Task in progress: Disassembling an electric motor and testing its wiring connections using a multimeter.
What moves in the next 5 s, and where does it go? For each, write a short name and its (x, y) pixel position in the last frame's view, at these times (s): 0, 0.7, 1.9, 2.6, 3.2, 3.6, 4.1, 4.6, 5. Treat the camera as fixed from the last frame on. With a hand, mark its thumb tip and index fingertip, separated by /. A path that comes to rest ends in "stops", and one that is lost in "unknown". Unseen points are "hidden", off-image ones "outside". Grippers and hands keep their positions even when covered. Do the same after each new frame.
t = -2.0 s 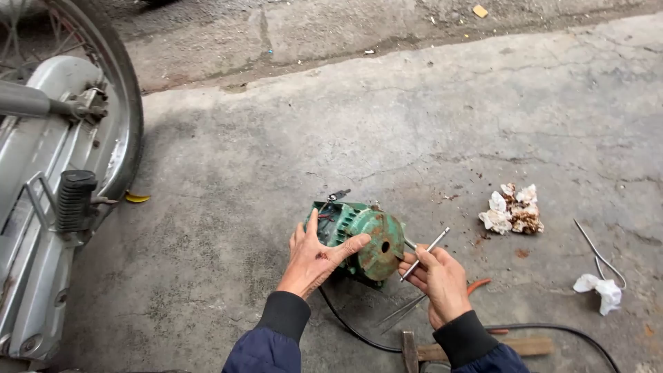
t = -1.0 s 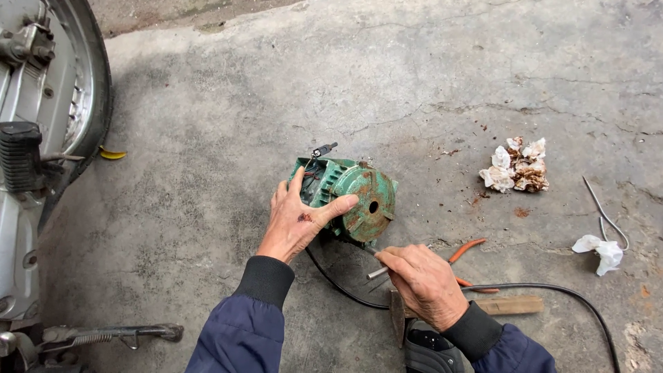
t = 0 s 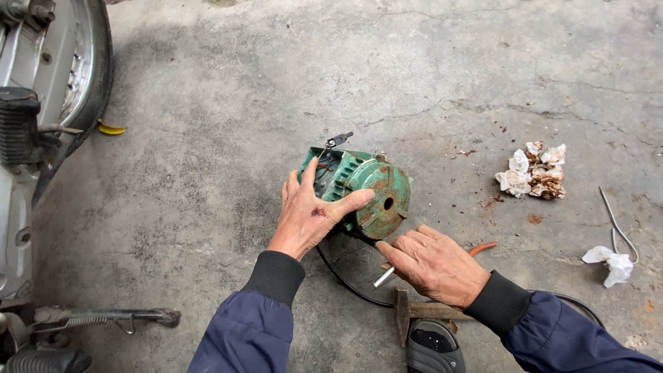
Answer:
metal T-handle socket wrench: (395, 266) (390, 267) (407, 257) (438, 164) (421, 183) (423, 195) (410, 191) (417, 186) (418, 191)
left hand: (368, 198)/(314, 157) (363, 195)/(312, 158) (377, 196)/(315, 149) (362, 186)/(307, 142) (351, 185)/(301, 142) (355, 188)/(305, 143) (362, 191)/(310, 144) (365, 186)/(311, 144) (360, 191)/(311, 145)
right hand: (386, 265)/(381, 246) (387, 267)/(380, 246) (398, 253)/(384, 249) (436, 168)/(428, 156) (426, 186)/(416, 169) (419, 183)/(414, 180) (421, 182)/(409, 178) (417, 183)/(415, 170) (427, 192)/(415, 185)

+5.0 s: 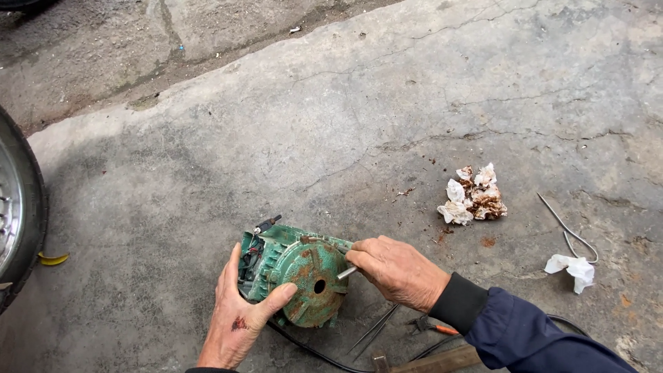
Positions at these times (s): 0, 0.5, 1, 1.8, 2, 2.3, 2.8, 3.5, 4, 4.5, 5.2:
green electric motor: (294, 275) (295, 274) (290, 278) (284, 274) (286, 273) (263, 293) (272, 284) (266, 293) (268, 291) (261, 295) (254, 298)
metal T-handle socket wrench: (352, 265) (350, 257) (352, 247) (307, 296) (300, 316) (308, 303) (295, 314) (321, 296) (302, 306) (309, 303) (314, 300)
left hand: (288, 288)/(238, 244) (290, 286)/(237, 245) (285, 286)/(234, 248) (275, 309)/(237, 252) (277, 310)/(237, 253) (291, 331)/(230, 260) (292, 317)/(234, 256) (291, 326)/(232, 262) (292, 322)/(232, 262) (281, 327)/(229, 267) (285, 344)/(223, 264)
right hand: (361, 264)/(348, 258) (350, 262)/(342, 251) (346, 247)/(350, 265) (318, 294)/(288, 286) (301, 299)/(281, 292) (306, 296)/(299, 289) (293, 331)/(291, 303) (332, 293)/(308, 290) (307, 313)/(295, 306) (307, 298)/(297, 296) (303, 296)/(302, 290)

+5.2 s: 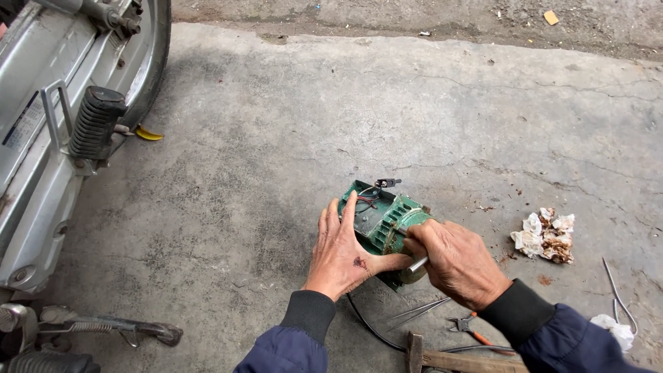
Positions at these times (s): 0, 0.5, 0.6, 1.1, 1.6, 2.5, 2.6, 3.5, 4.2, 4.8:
green electric motor: (384, 225) (383, 224) (382, 224) (384, 227) (395, 232) (395, 231) (398, 231) (399, 230) (400, 233) (403, 238)
metal T-handle socket wrench: (420, 252) (419, 249) (417, 247) (418, 241) (425, 304) (419, 314) (421, 315) (423, 296) (434, 295) (438, 314)
left hand: (418, 266)/(351, 190) (409, 260)/(349, 193) (408, 259)/(348, 194) (415, 263)/(347, 190) (411, 263)/(353, 192) (411, 259)/(356, 195) (412, 259)/(355, 194) (415, 258)/(351, 197) (416, 263)/(353, 202) (420, 269)/(355, 203)
right hand: (410, 245)/(410, 240) (416, 223)/(418, 230) (418, 220)/(419, 227) (407, 236)/(407, 226) (422, 307)/(419, 299) (400, 288)/(415, 294) (402, 284)/(419, 299) (409, 296)/(430, 297) (414, 293)/(431, 303) (428, 312)/(424, 299)

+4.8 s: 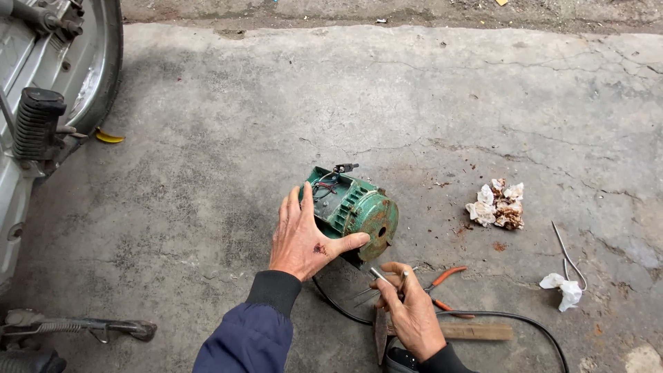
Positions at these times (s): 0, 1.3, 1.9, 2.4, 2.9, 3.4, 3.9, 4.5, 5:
green electric motor: (350, 211) (347, 209) (347, 209) (348, 211) (338, 207) (334, 208) (334, 207) (345, 208) (352, 208)
metal T-handle socket wrench: (392, 282) (381, 278) (381, 277) (397, 276) (378, 228) (372, 227) (369, 224) (422, 219) (416, 213)
left hand: (365, 238)/(305, 183) (363, 233)/(303, 182) (361, 233)/(302, 183) (360, 233)/(300, 181) (366, 237)/(302, 181) (365, 240)/(300, 183) (361, 238)/(298, 183) (357, 232)/(298, 180) (349, 228)/(302, 175)
right hand: (381, 280)/(380, 270) (378, 260)/(379, 258) (377, 258)/(380, 258) (386, 279)/(389, 271) (362, 220)/(368, 215) (370, 211)/(366, 205) (371, 202)/(365, 185) (424, 202)/(422, 193) (425, 211)/(420, 199)

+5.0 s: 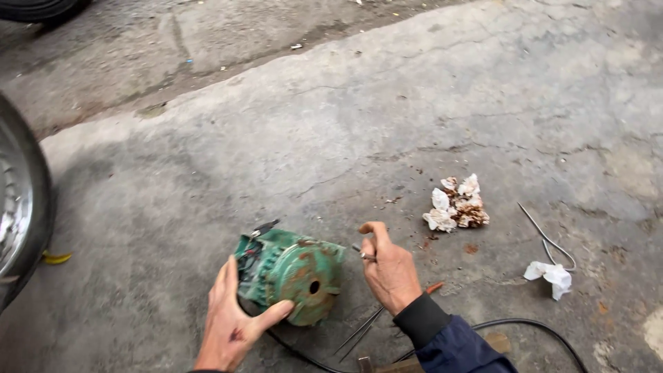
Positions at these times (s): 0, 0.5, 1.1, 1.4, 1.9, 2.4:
metal T-handle socket wrench: (364, 254) (351, 258) (343, 277) (339, 274) (338, 271) (333, 271)
right hand: (371, 249)/(364, 236) (347, 250)/(340, 241) (346, 254)/(329, 243) (349, 249)/(330, 235) (348, 251)/(330, 232) (343, 243)/(331, 228)

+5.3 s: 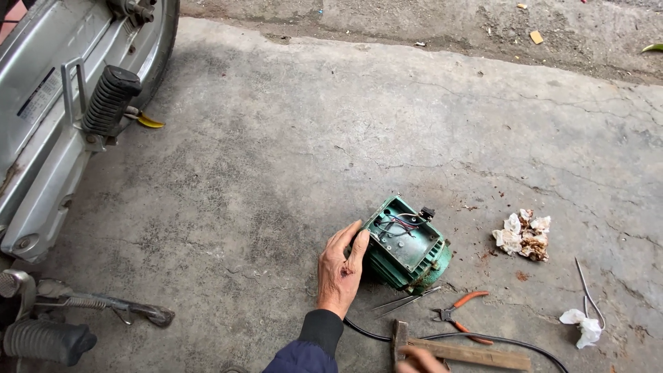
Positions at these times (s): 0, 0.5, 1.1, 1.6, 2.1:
green electric motor: (406, 246) (421, 245) (415, 242) stops
left hand: (366, 236)/(362, 222) (410, 246)/(406, 226) (389, 228)/(394, 220) (393, 221)/(388, 221) (387, 221)/(393, 219)

